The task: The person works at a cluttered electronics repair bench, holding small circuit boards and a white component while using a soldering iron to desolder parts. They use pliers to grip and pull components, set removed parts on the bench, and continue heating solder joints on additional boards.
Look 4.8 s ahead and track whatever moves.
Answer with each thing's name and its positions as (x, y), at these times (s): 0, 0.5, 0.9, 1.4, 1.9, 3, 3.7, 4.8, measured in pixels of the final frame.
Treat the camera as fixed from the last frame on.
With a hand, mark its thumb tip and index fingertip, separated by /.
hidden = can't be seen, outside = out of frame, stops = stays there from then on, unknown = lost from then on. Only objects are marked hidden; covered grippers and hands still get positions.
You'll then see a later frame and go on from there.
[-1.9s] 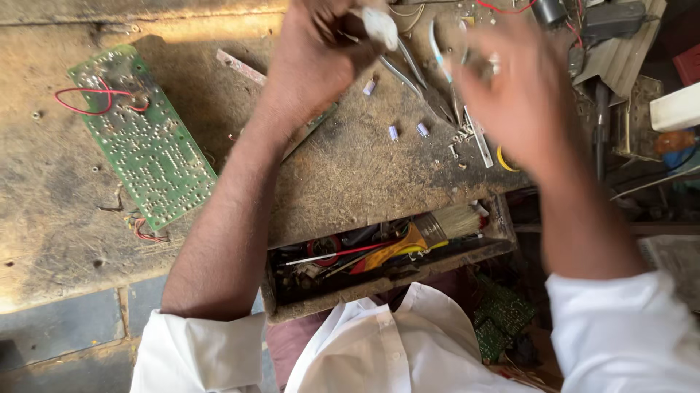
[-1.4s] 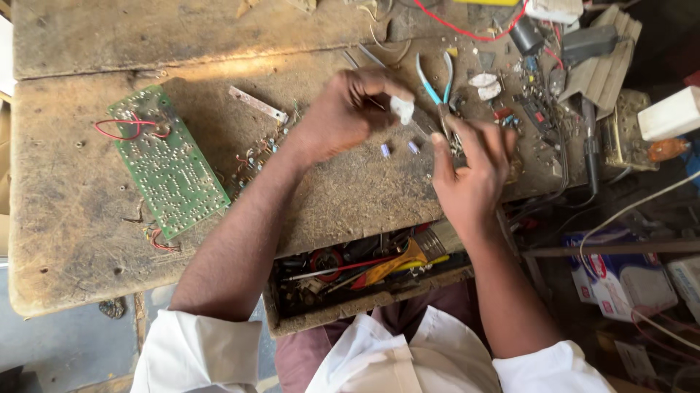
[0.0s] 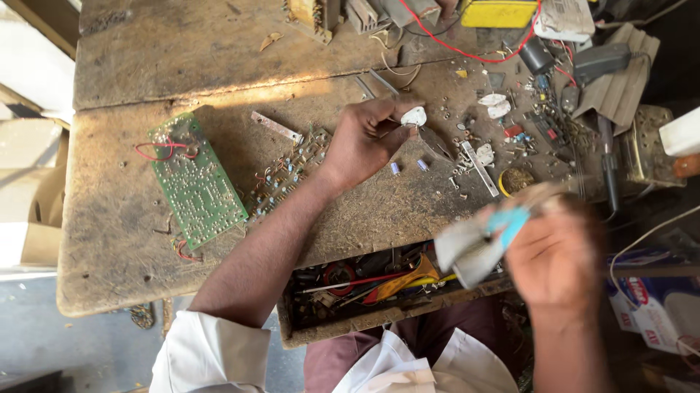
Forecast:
white diamond-shaped power transistor: (415, 117) (420, 115) (424, 115) (428, 116) (428, 119) (431, 125) (434, 113) (435, 119)
blue-handled needle-nose pliers: (503, 224) (442, 253) (434, 214) (428, 188) (430, 183) stops
left hand: (413, 133)/(425, 105) (416, 129)/(422, 106) (416, 133)/(434, 103) (417, 134)/(436, 95) (409, 143)/(438, 104) (414, 119)/(430, 115) (416, 114)/(432, 102) (417, 120)/(433, 108)
right hand: (554, 201)/(549, 202) (453, 229)/(424, 207) (432, 214)/(412, 194) (428, 191)/(410, 173) (428, 188)/(410, 167) (449, 170)/(413, 177) (437, 185)/(417, 165) (442, 181)/(416, 176)

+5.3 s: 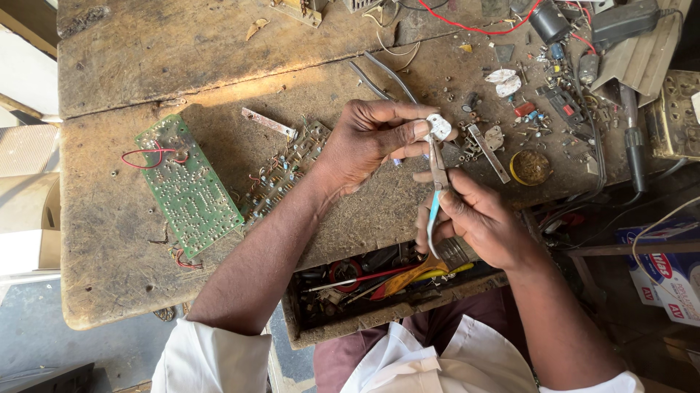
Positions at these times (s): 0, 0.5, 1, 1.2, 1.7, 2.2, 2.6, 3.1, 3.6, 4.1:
white diamond-shaped power transistor: (439, 128) (440, 130) (436, 138) (434, 143) (432, 153) (433, 146) (434, 137) (434, 141) (442, 134) (443, 128)
blue-handled needle-nose pliers: (440, 191) (453, 193) (452, 194) (452, 197) (457, 206) (457, 205) (438, 287) (425, 254) stops
round yellow flux tin: (529, 167) (529, 167) (529, 167) (529, 167) (529, 167) (529, 167) (529, 167) (529, 167) (546, 145) (466, 139)
left hand: (421, 128)/(434, 112) (423, 128)/(439, 114) (423, 125)/(439, 127) (424, 128)/(443, 135) (428, 143)/(440, 148) (427, 136)/(442, 130) (425, 135)/(441, 123) (420, 148)/(434, 126) (429, 140)/(439, 118) (435, 148)/(443, 120)
right hand: (446, 194)/(417, 180) (457, 199)/(432, 178) (457, 201)/(430, 181) (458, 204)/(429, 187) (464, 207)/(434, 204) (465, 215)/(438, 195) (437, 298)/(430, 270) (514, 184)/(560, 154) (520, 164)/(563, 129) (451, 163)/(492, 113)

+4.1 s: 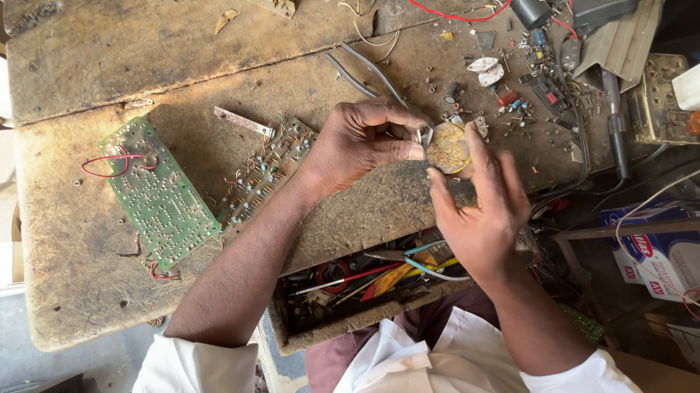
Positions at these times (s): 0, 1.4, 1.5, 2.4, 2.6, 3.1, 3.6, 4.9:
white diamond-shaped power transistor: (425, 135) (421, 134) (421, 135) (416, 158) (410, 170) (410, 152) (418, 149) (427, 146)
round yellow flux tin: (448, 147) (439, 141) (435, 145) (536, 136) stops
black-handled soldering iron: (617, 122) (617, 122) (617, 122) (627, 126) (639, 136) outside (646, 188) (489, 93)
left hand: (418, 156)/(425, 127) (414, 149)/(420, 124) (413, 148)/(420, 122) (403, 163)/(420, 140) (396, 171)/(415, 150) (400, 157)/(422, 136) (404, 142)/(426, 132) (415, 160)/(425, 133)
right hand: (435, 171)/(473, 122) (419, 161)/(450, 120) (420, 162)/(451, 122) (627, 170)/(642, 162) (641, 166)/(656, 158) outside outside/(697, 213) (437, 142)/(474, 133)

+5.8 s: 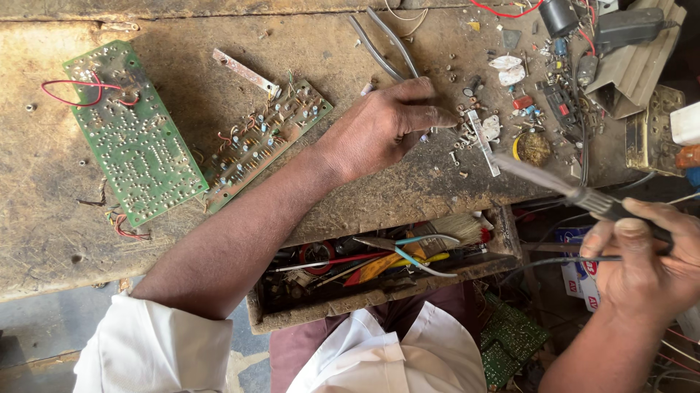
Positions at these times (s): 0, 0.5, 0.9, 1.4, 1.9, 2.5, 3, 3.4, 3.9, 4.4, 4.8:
black-handled soldering iron: (591, 201) (537, 180) (533, 179) (529, 175) (527, 172) (530, 172) (532, 172) (529, 173) (518, 179) stops
left hand: (416, 138)/(456, 119) (404, 142)/(453, 122) (403, 147)/(454, 126) (406, 154)/(450, 133) (404, 153)/(446, 136) (407, 151)/(447, 138) (409, 153)/(447, 137) (410, 151)/(447, 138) (400, 150)/(435, 140) (402, 148)/(438, 121) (405, 149)/(435, 130)
right hand: (629, 219)/(627, 207) (565, 188)/(568, 184) (559, 188)/(559, 185) (558, 185)/(558, 176) (553, 180)/(554, 170) (560, 176)/(559, 170) (557, 176)/(560, 160) (557, 179)/(560, 166) (545, 184)/(547, 173) (543, 187)/(541, 182) (543, 194)/(539, 186)

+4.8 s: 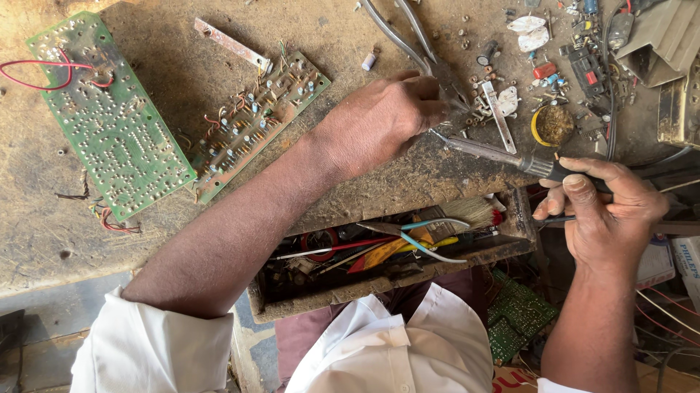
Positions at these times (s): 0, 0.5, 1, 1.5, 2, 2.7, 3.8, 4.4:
white diamond-shaped power transistor: hidden hidden hidden hidden hidden (469, 105) (486, 98) (489, 96)
black-handled soldering iron: (537, 166) (538, 166) (541, 164) (552, 170) (561, 172) (598, 174) (595, 157) (589, 158)
left hand: (414, 131)/(448, 108) (413, 127)/(435, 112) (410, 130)/(432, 116) (415, 124)/(438, 110) (413, 128)/(440, 106) (428, 127)/(460, 90) (459, 108)/(482, 81) (464, 108)/(486, 82)
right hand: (569, 178)/(565, 169) (565, 179)/(567, 172) (571, 172)/(575, 159) (584, 182)/(594, 165) (592, 185)/(603, 166) (647, 194)/(642, 186) (646, 166)/(621, 162) (640, 163)/(615, 164)

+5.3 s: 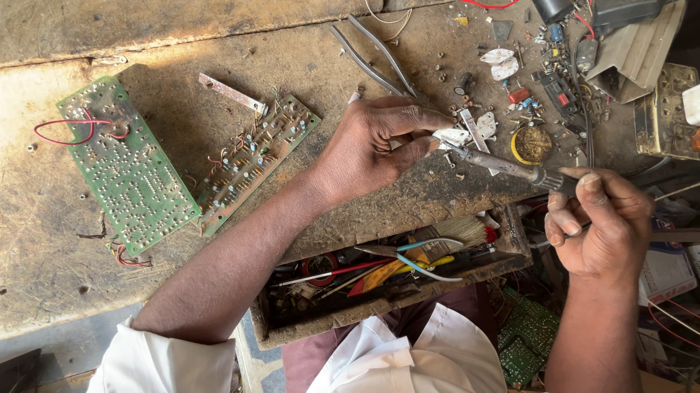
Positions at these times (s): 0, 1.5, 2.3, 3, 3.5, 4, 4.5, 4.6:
white diamond-shaped power transistor: (452, 138) (442, 144) (438, 145) (472, 171) (500, 192) (456, 143) (435, 121) (433, 124)
black-handled soldering iron: (549, 180) (532, 182) (528, 192) (611, 259) (637, 261) (591, 211) (557, 234) (547, 240)
left hand: (431, 145)/(451, 122) (434, 162)/(452, 131) (429, 164)/(446, 138) (442, 247)/(471, 219) (485, 205)/(507, 175) (441, 156)/(455, 127) (427, 134)/(441, 99) (425, 138)/(443, 107)
right hand: (591, 179)/(571, 181) (570, 174)/(562, 183) (562, 184)/(551, 191) (661, 260)/(638, 271) (693, 269)/(662, 277) (647, 218)/(616, 221) (599, 264)/(599, 247) (577, 263)/(577, 251)

